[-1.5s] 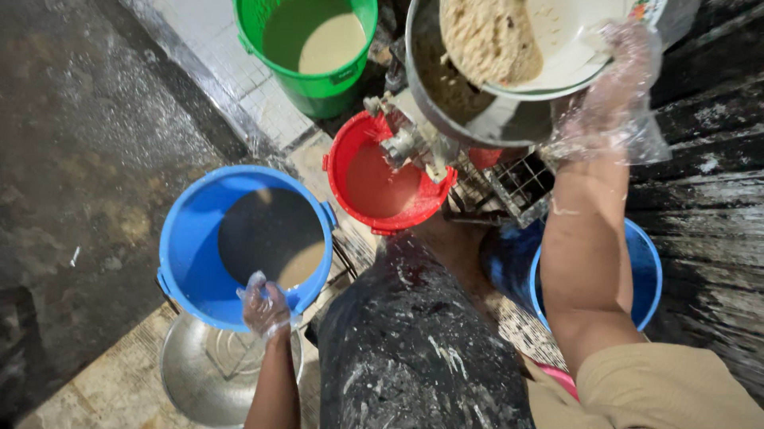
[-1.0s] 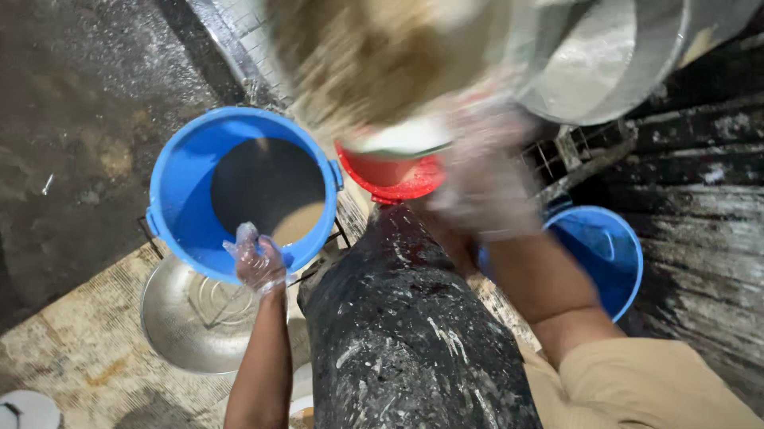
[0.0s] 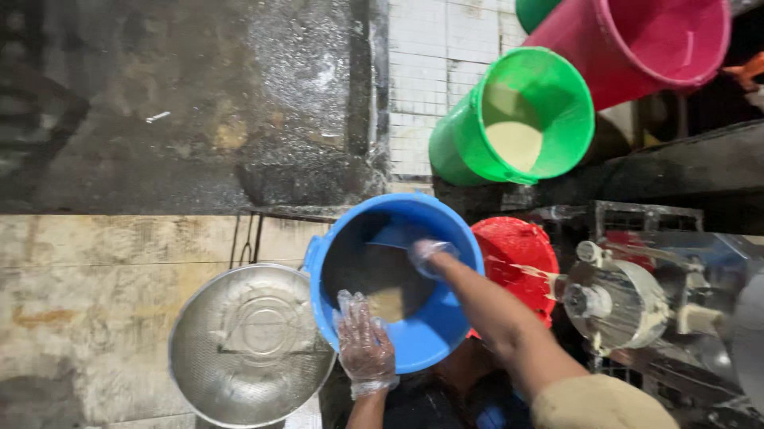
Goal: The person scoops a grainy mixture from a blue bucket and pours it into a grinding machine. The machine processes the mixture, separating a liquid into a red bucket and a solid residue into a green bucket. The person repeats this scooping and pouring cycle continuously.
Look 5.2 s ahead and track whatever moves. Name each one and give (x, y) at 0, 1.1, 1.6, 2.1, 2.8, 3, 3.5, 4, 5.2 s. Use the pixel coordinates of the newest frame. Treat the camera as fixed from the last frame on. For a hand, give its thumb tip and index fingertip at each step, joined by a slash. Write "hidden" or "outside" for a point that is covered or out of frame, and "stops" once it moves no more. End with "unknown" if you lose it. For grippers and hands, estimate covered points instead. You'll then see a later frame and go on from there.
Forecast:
white enamel bowl with green floral rim: (392, 248) (597, 285) outside outside outside outside outside outside outside
left hand: (374, 321)/(361, 299) (529, 256)/(544, 213) (478, 263)/(482, 236) (371, 313)/(368, 299) (362, 309)/(366, 295) (360, 315)/(370, 300) (368, 317)/(378, 309) (370, 318)/(381, 312) (373, 326)/(380, 316)
right hand: (416, 268)/(408, 252) (674, 326)/(665, 305) outside outside outside outside outside outside outside

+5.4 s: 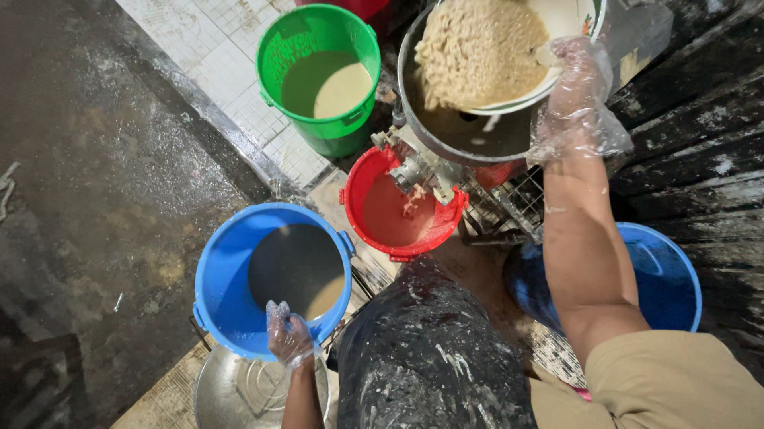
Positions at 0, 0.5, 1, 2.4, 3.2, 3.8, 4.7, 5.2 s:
white enamel bowl with green floral rim: (511, 38) (508, 41) (506, 49) (505, 52) (473, 55) (261, 280) (300, 286) (281, 242)
left hand: (288, 318)/(284, 307) (288, 317)/(285, 307) (287, 317)/(284, 306) (291, 315)/(285, 305) (282, 317)/(269, 305) (274, 318)/(251, 308) (278, 325)/(255, 321) (222, 294)/(220, 269)
right hand: (566, 47)/(562, 43) (564, 46)/(560, 43) (559, 53)/(559, 47) (551, 52)/(549, 50) (538, 98)/(567, 64) (292, 267)/(260, 276) (307, 259)/(305, 257) (336, 215)/(336, 224)

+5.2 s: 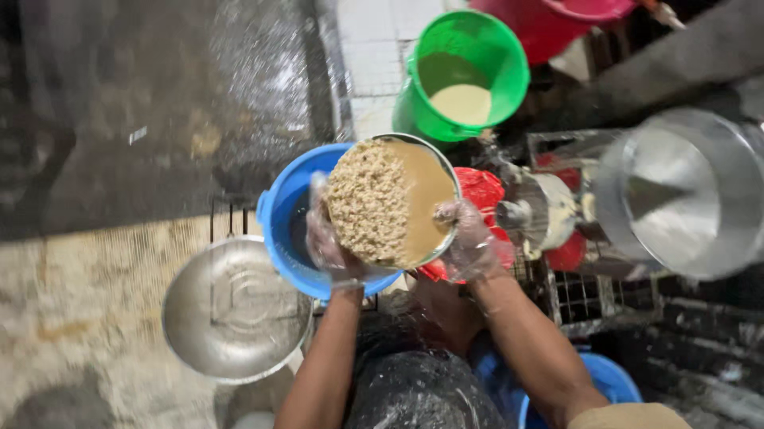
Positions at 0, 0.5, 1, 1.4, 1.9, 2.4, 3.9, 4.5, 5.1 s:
white enamel bowl with green floral rim: (394, 200) (624, 174) outside outside (723, 222) (716, 216) (696, 206) stops
left hand: (325, 211)/(332, 186) (457, 152)/(483, 132) (326, 238)/(320, 234) (322, 257)/(323, 248) (316, 266)/(326, 252) (318, 266)/(329, 254) (325, 269)/(330, 256) stops
right hand: (447, 210)/(440, 217) (682, 207)/(665, 201) outside outside outside outside outside outside/(757, 223) (757, 238)/(756, 232)

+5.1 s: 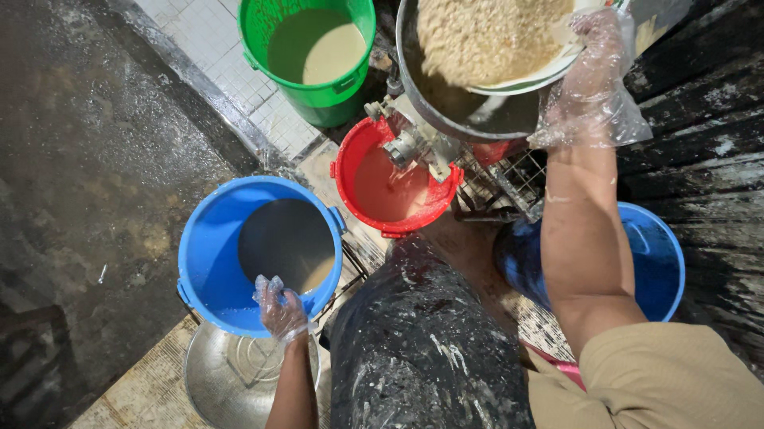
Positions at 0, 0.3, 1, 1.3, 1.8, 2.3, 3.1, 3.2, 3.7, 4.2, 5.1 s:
white enamel bowl with green floral rim: (516, 29) (513, 30) (512, 31) (511, 32) (511, 34) (537, 28) (238, 278) (216, 290) outside outside outside
left hand: (283, 292)/(279, 281) (283, 292)/(279, 282) (284, 292)/(278, 281) (283, 292)/(278, 280) (284, 293)/(278, 281) (281, 284)/(272, 273) (364, 403)/(351, 409) (388, 420)/outside outside outside outside
right hand: (588, 23)/(588, 16) (588, 24)/(582, 14) (589, 19)/(589, 10) (588, 18)/(590, 5) (584, 17)/outside (618, 6)/outside (252, 276)/(219, 259) (232, 268)/(201, 261) outside outside outside

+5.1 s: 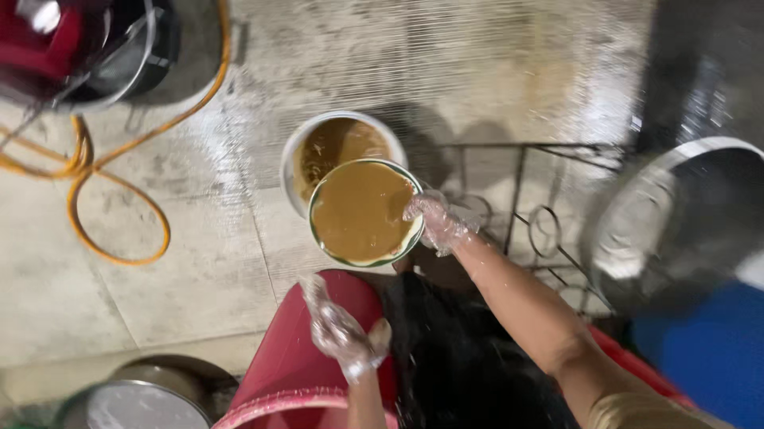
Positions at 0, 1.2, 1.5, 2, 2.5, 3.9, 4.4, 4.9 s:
white enamel bowl with green floral rim: (365, 212) outside outside (750, 369) (677, 354) (644, 336) (742, 398) outside
left hand: (382, 312)/(322, 297) outside outside outside outside outside outside outside
right hand: (404, 196)/(394, 191) outside outside (763, 367)/(752, 367) (672, 361)/(664, 356) (670, 358)/(656, 346) outside outside

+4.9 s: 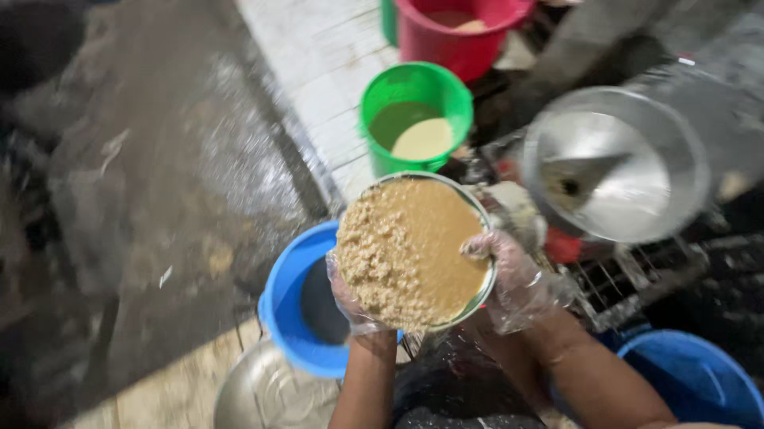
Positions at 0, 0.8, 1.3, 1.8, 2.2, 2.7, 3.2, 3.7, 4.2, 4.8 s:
white enamel bowl with green floral rim: (415, 250) (684, 134) (684, 154) (658, 174) (657, 167) (650, 162) (635, 159) (635, 158) (632, 170) (635, 169)
left hand: (345, 241)/(372, 213) (344, 319)/(337, 306) (325, 319)/(339, 314) (338, 327)/(332, 323) (337, 330)/(330, 323) (330, 336)/(326, 325) (329, 339)/(325, 331) stops
right hand: (477, 248)/(474, 261) (738, 175)/(718, 179) (758, 181)/(736, 182) (751, 178)/(727, 177) (737, 175)/(716, 172) (721, 176)/(703, 175) (691, 170)/(682, 174) (701, 169)/(687, 164) (706, 166)/(682, 154) (701, 173)/(680, 154)

